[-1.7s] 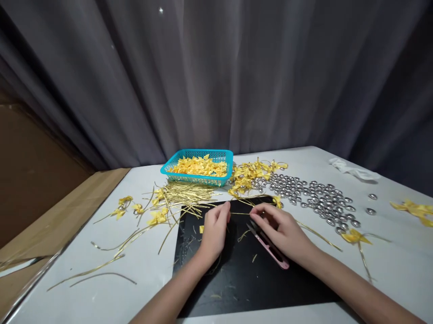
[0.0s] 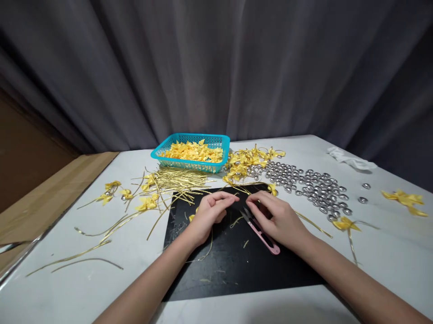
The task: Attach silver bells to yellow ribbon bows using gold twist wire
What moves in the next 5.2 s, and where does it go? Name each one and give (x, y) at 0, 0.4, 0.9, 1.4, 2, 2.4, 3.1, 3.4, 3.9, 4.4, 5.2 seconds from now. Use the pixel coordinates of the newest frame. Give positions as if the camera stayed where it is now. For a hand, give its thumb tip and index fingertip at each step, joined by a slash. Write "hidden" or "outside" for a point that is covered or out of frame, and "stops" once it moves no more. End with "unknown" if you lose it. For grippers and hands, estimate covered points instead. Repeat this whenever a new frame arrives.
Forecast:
gold twist wire: (242, 201) (242, 204) (244, 207) (241, 203) (241, 203) (244, 209) (240, 205) stops
left hand: (237, 197)/(239, 202) (242, 203)/(241, 211) (246, 202)/(246, 210) (243, 201)/(249, 215) (235, 195)/(244, 200) (250, 211)/(249, 220) (246, 205)/(244, 212) (243, 201)/(244, 210) (242, 200)/(241, 212) (240, 201)/(241, 197) (239, 197)/(242, 208)
right hand: (251, 203)/(248, 205) (249, 205)/(246, 208) (249, 211)/(248, 215) (251, 204)/(248, 207) (249, 210)/(244, 212) (249, 207)/(246, 209) (240, 206)/(236, 203) (239, 207)/(239, 204) (238, 207)/(243, 207) (245, 206)/(242, 208) (248, 203)/(242, 207)

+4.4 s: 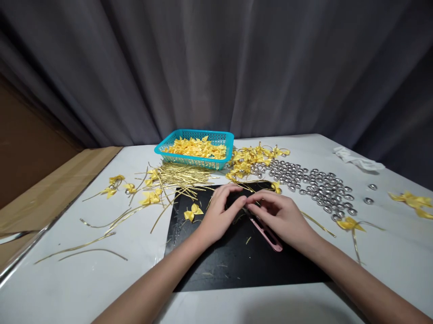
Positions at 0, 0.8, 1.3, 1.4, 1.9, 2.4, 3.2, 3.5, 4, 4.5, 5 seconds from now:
left hand: (244, 198)/(245, 194) (243, 194)/(245, 205) (246, 198)/(250, 200) (251, 201)/(254, 204) (254, 205)/(250, 210) (251, 199)/(244, 208) (247, 203)/(242, 202) (246, 199)/(243, 204) (244, 200)/(241, 199) (246, 202)/(246, 202) (245, 199)/(244, 204)

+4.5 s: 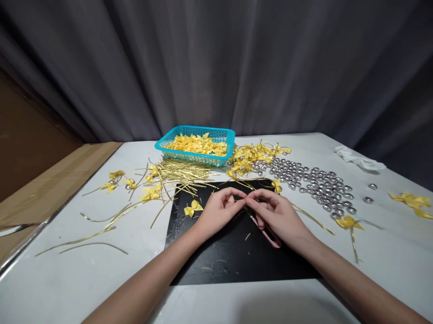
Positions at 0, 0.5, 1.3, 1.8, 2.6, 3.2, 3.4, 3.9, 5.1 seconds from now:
left hand: (247, 199)/(246, 199) (246, 196)/(245, 201) (249, 196)/(245, 204) (248, 196)/(243, 202) (247, 196)/(241, 203) (244, 196)/(240, 203) (245, 196)/(240, 203) (244, 196)/(239, 203) (240, 199)/(237, 204)
right hand: (245, 198)/(246, 201) (248, 196)/(250, 198) (249, 201)/(244, 202) (251, 195)/(250, 199) (257, 192)/(258, 198) stops

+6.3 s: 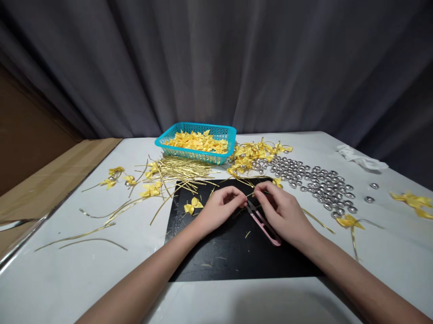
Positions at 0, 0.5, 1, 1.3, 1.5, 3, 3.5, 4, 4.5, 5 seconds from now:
pink thread snips: (263, 224) (257, 215) (267, 200) (263, 200) (263, 208) (255, 213) stops
gold twist wire: (250, 195) (247, 192) (247, 189) (245, 187) (245, 188) (244, 191) (246, 196) stops
left hand: (248, 196)/(246, 204) (242, 192)/(241, 198) (239, 188)/(239, 195) (238, 187)/(238, 193) (237, 187)/(238, 193) (240, 189)/(237, 197) (245, 193)/(241, 201) stops
right hand: (257, 191)/(255, 196) (251, 213)/(268, 219) (268, 197)/(270, 208) (257, 186)/(262, 210) (261, 192)/(259, 215) (248, 194)/(250, 218) stops

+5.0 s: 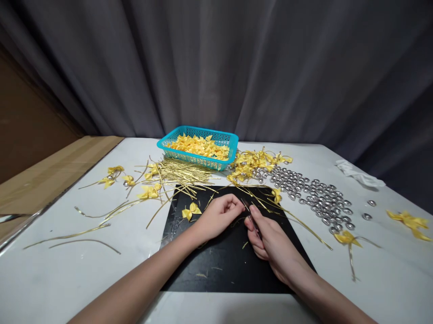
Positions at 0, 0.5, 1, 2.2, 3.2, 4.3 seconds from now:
pink thread snips: (254, 222) (255, 223) (254, 223) (245, 221) stops
right hand: (248, 203)/(249, 227) (250, 203)/(249, 228) (248, 203)/(248, 227) (250, 210)/(246, 212) (316, 179)/(316, 182) (253, 207)/(251, 209)

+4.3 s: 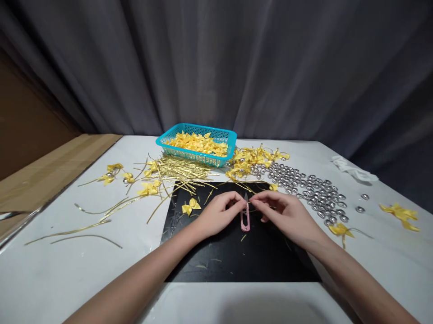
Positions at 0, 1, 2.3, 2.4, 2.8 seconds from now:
yellow ribbon bow: (191, 207) hidden (229, 226) (229, 226) (230, 230)
gold twist wire: (248, 202) (248, 200) (241, 226) stops
left hand: (247, 201)/(244, 211) (235, 200)/(230, 201) (231, 233)/(236, 223) (231, 236)/(236, 225) (232, 243)/(232, 228)
right hand: (252, 200)/(249, 203) (256, 207)/(253, 205) (250, 230)/(243, 229) stops

